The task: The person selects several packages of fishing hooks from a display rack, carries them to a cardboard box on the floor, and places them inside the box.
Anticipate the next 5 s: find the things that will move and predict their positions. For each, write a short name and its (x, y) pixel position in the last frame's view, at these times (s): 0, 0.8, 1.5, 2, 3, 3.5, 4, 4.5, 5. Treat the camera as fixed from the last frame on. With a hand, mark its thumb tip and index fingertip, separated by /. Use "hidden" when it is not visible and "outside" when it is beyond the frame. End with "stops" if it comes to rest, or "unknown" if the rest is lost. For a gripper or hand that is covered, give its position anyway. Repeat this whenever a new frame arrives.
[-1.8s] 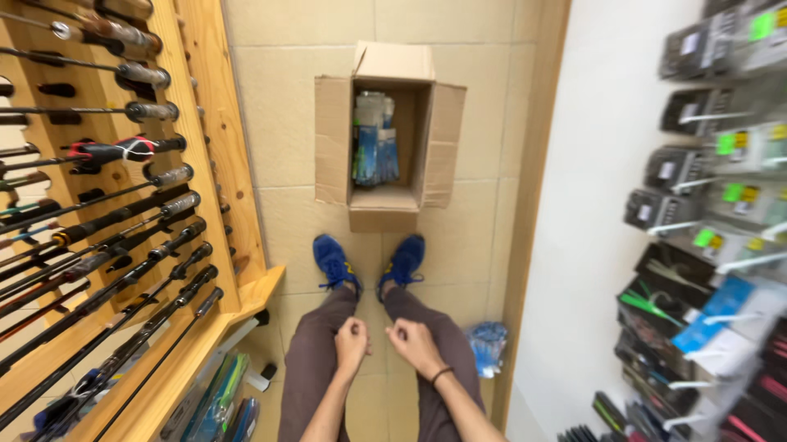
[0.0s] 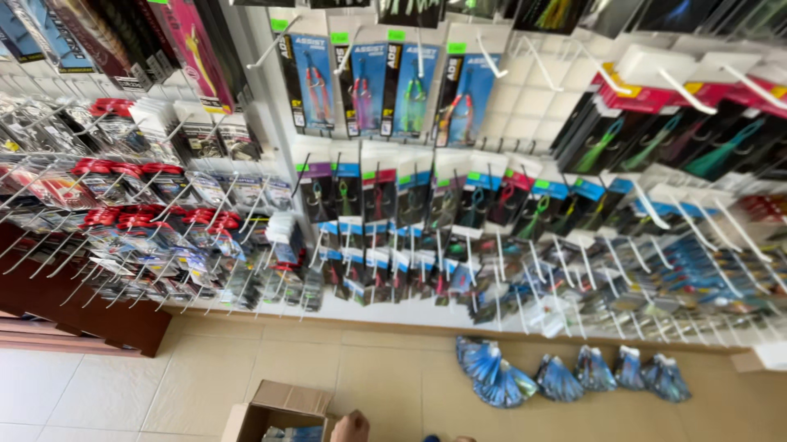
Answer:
blue assist hook package with red hooks: (465, 96) (465, 96) (471, 94) (478, 96) (475, 102) (493, 130) (516, 151) (542, 197) (521, 225)
blue assist hook package with pink hooks: hidden hidden hidden hidden hidden (461, 117) (480, 133) (510, 179) (492, 206)
right hand: (436, 416)/(438, 424) (499, 201)/(495, 193) (469, 111)/(483, 85) (480, 110)/(486, 97) (477, 109)/(480, 106) (485, 127)/(487, 120) (499, 159)/(501, 149) (529, 209)/(533, 196) (521, 239)/(527, 230)

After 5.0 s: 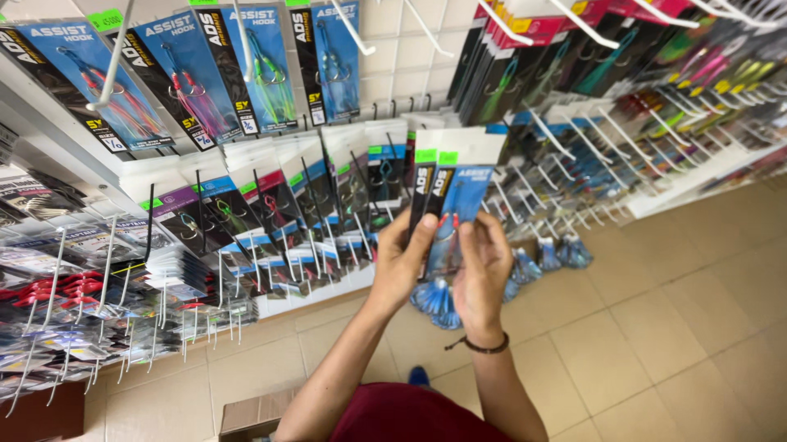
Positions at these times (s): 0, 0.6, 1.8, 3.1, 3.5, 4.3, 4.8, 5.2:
blue assist hook package with red hooks: (457, 203) (479, 198) (406, 210) (376, 249) (403, 175) (377, 280) (347, 326) (288, 375)
blue assist hook package with pink hooks: (424, 196) (445, 195) (362, 208) (340, 248) (368, 178) (348, 299) (325, 356) (265, 409)
left hand: (430, 220)/(442, 218) (468, 213)/(468, 190) (355, 236)/(369, 215) (371, 271)/(372, 264) (401, 205)/(398, 195) (381, 302)/(376, 295) (344, 359)/(333, 345) (275, 419)/(265, 397)
right hand: (464, 226)/(468, 213) (497, 217)/(503, 202) (409, 221)/(412, 210) (407, 251)/(407, 239) (481, 187)/(478, 178) (402, 272)/(395, 249) (355, 321)/(348, 314) (297, 361)/(294, 354)

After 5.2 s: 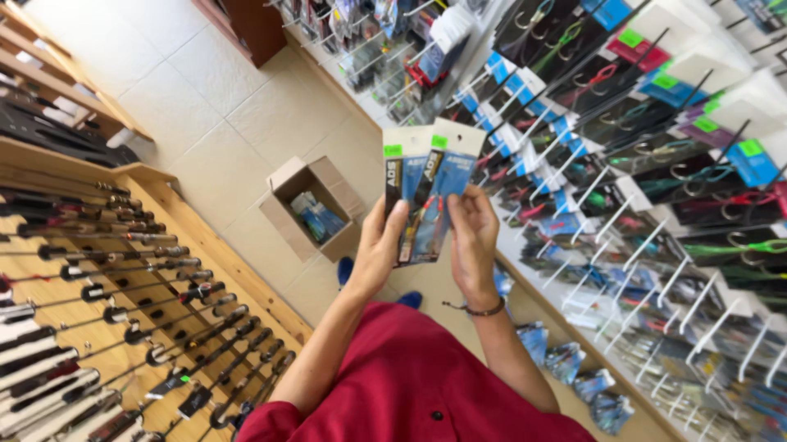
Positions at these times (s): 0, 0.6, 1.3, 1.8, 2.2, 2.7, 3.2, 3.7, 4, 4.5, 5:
blue assist hook package with red hooks: (439, 194) (543, 245) (525, 239) (419, 185) (328, 164) (306, 186) (354, 202) (344, 221) (342, 220) (345, 221) (338, 213)
blue assist hook package with pink hooks: (403, 190) (516, 226) (491, 224) (331, 190) (259, 176) (287, 189) (342, 209) (336, 224) (335, 222) hidden hidden
left hand: (403, 204)/(410, 185) (522, 253)/(525, 255) (497, 246)/(504, 222) (327, 198)/(326, 181) (247, 189)/(252, 175) (281, 201)/(299, 197) (349, 304)/(350, 305) (365, 309)/(351, 313) (365, 309)/(349, 312) (359, 309)/(344, 310) (357, 310)/(341, 310)
right hand: (455, 194)/(457, 188) (552, 251)/(554, 244) (513, 258)/(527, 236) (422, 206)/(427, 193) (337, 180)/(340, 169) (323, 190)/(320, 182) (358, 202)/(360, 197) (349, 220)/(350, 216) (348, 223)/(347, 216) (345, 220)/(347, 216) (346, 217)/(349, 212)

